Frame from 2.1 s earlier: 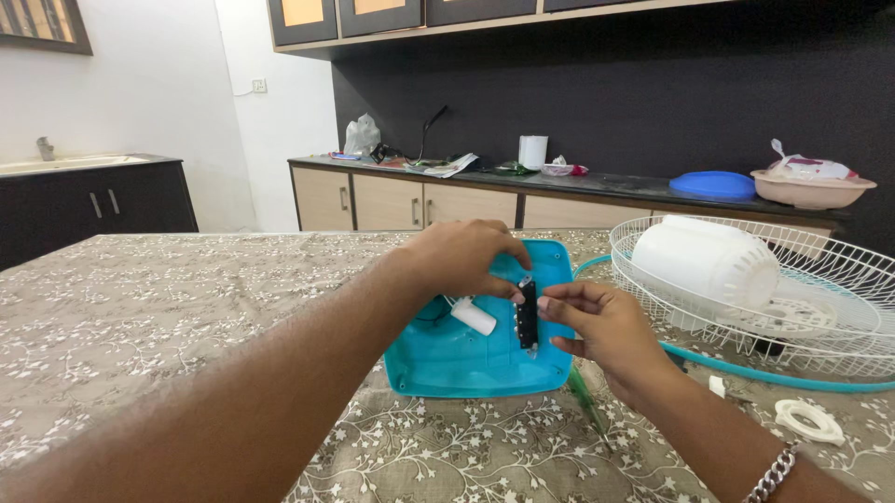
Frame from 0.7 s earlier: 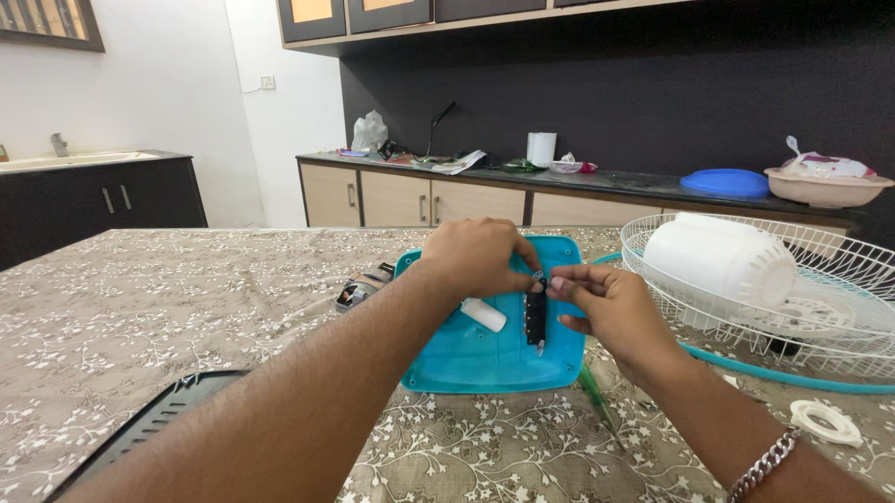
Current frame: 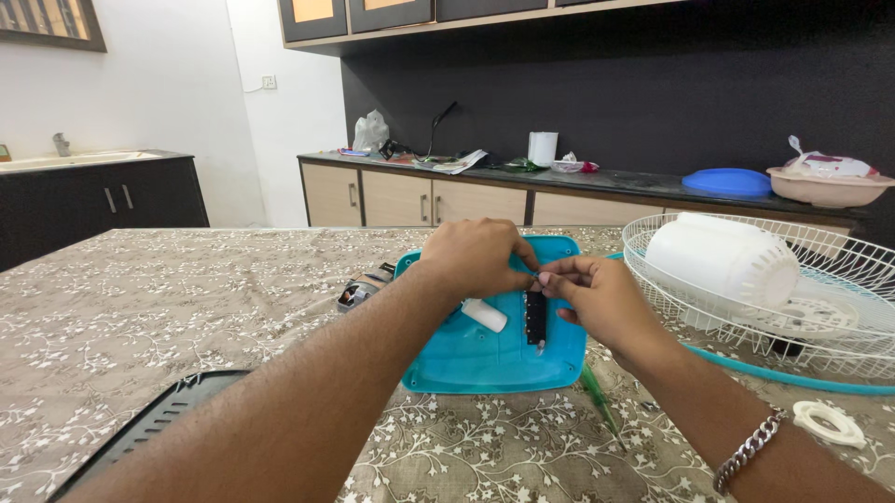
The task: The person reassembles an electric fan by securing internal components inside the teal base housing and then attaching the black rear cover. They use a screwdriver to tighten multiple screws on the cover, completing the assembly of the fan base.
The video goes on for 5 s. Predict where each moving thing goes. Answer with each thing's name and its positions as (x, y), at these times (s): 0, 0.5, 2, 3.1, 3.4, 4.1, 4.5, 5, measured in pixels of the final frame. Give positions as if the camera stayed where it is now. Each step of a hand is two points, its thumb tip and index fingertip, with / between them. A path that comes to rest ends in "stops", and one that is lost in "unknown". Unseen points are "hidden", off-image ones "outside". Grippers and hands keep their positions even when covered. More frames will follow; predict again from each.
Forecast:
right hand: (545, 279)/(538, 278) (541, 277)/(544, 277) (538, 287)/(544, 276) (548, 281)/(552, 268) (546, 285)/(548, 271) (538, 287)/(549, 269) (537, 279)/(559, 284) (542, 279)/(558, 275)

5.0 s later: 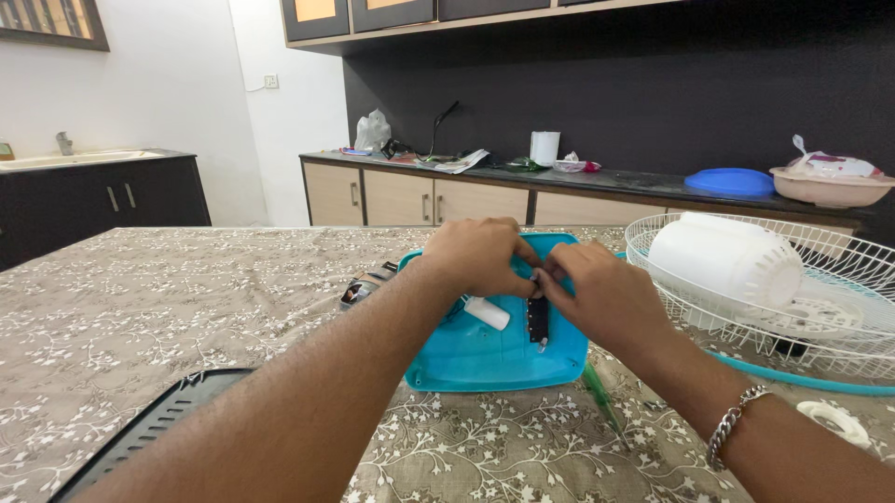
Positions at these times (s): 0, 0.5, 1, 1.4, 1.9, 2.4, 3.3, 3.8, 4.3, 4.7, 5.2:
green-handled screwdriver: (601, 400) (601, 400) (596, 385) (624, 325) (614, 264) (594, 286) (580, 288) (569, 285) (559, 278) stops
right hand: (545, 279)/(560, 274) (588, 262)/(597, 284) (583, 401)/(613, 397) (618, 318)/(624, 326) (600, 268)/(603, 254) (573, 288)/(583, 279) (571, 297)/(581, 278) (562, 298)/(561, 253) (570, 299)/(561, 261) (572, 303)/(566, 261) (568, 304)/(563, 274)

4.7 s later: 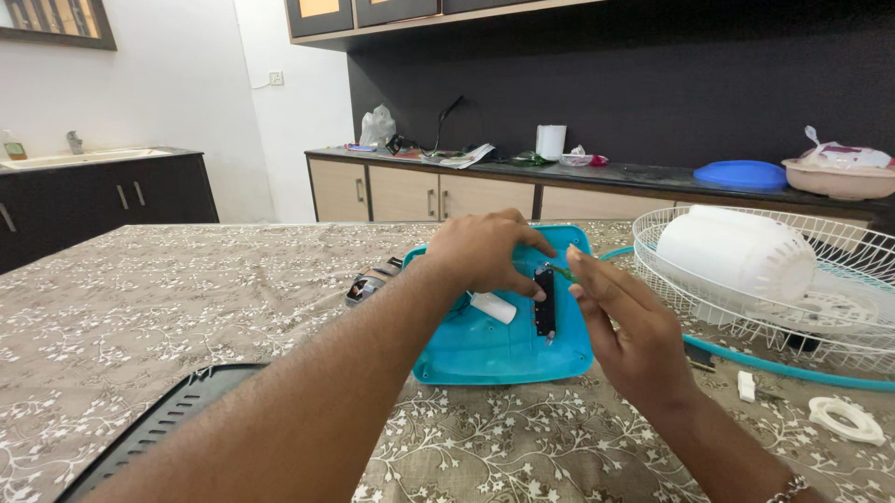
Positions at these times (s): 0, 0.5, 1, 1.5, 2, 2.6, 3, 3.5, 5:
green-handled screwdriver: (566, 272) (563, 273) (572, 280) (566, 274) (567, 271) (568, 276) (562, 271) (560, 271) (582, 288)
right hand: (578, 298)/(572, 256) (575, 299)/(568, 268) (575, 302)/(572, 262) (578, 298)/(573, 266) (586, 294)/(575, 260) (580, 301)/(570, 265) (581, 297)/(568, 267) (580, 299)/(567, 287) (551, 287)/(569, 273)

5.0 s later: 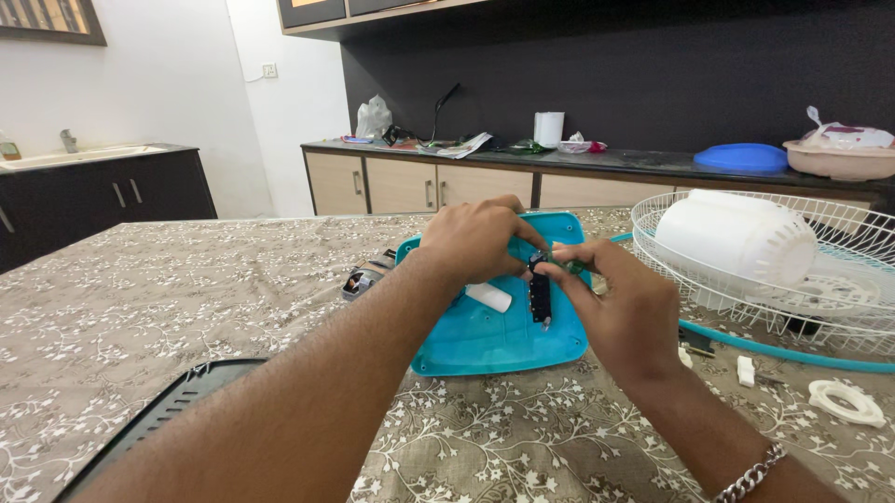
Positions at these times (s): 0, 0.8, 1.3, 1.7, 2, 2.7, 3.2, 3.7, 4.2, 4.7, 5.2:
green-handled screwdriver: (579, 274) (566, 285) (528, 331) (521, 339) (524, 346) (532, 359) (566, 338) (595, 321) (588, 314) (582, 313) (573, 322)
left hand: (525, 286)/(543, 252) (546, 236)/(557, 203) (313, 356)/(310, 353) (304, 408)/(302, 395) (309, 407)/(305, 405) (484, 333)/(493, 353) (521, 319)/(533, 330) (529, 317)/(541, 323) (537, 323)/(543, 321) (525, 315)/(538, 319) (529, 315)/(543, 323)
right hand: (547, 273)/(566, 259) (550, 296)/(549, 265) (514, 338)/(507, 322) (503, 349)/(501, 333) (502, 357)/(505, 344) (495, 367)/(494, 345) (541, 340)/(540, 323) (564, 329)/(577, 323) (566, 323)/(562, 316) (569, 325)/(564, 323) (567, 333)/(560, 322)

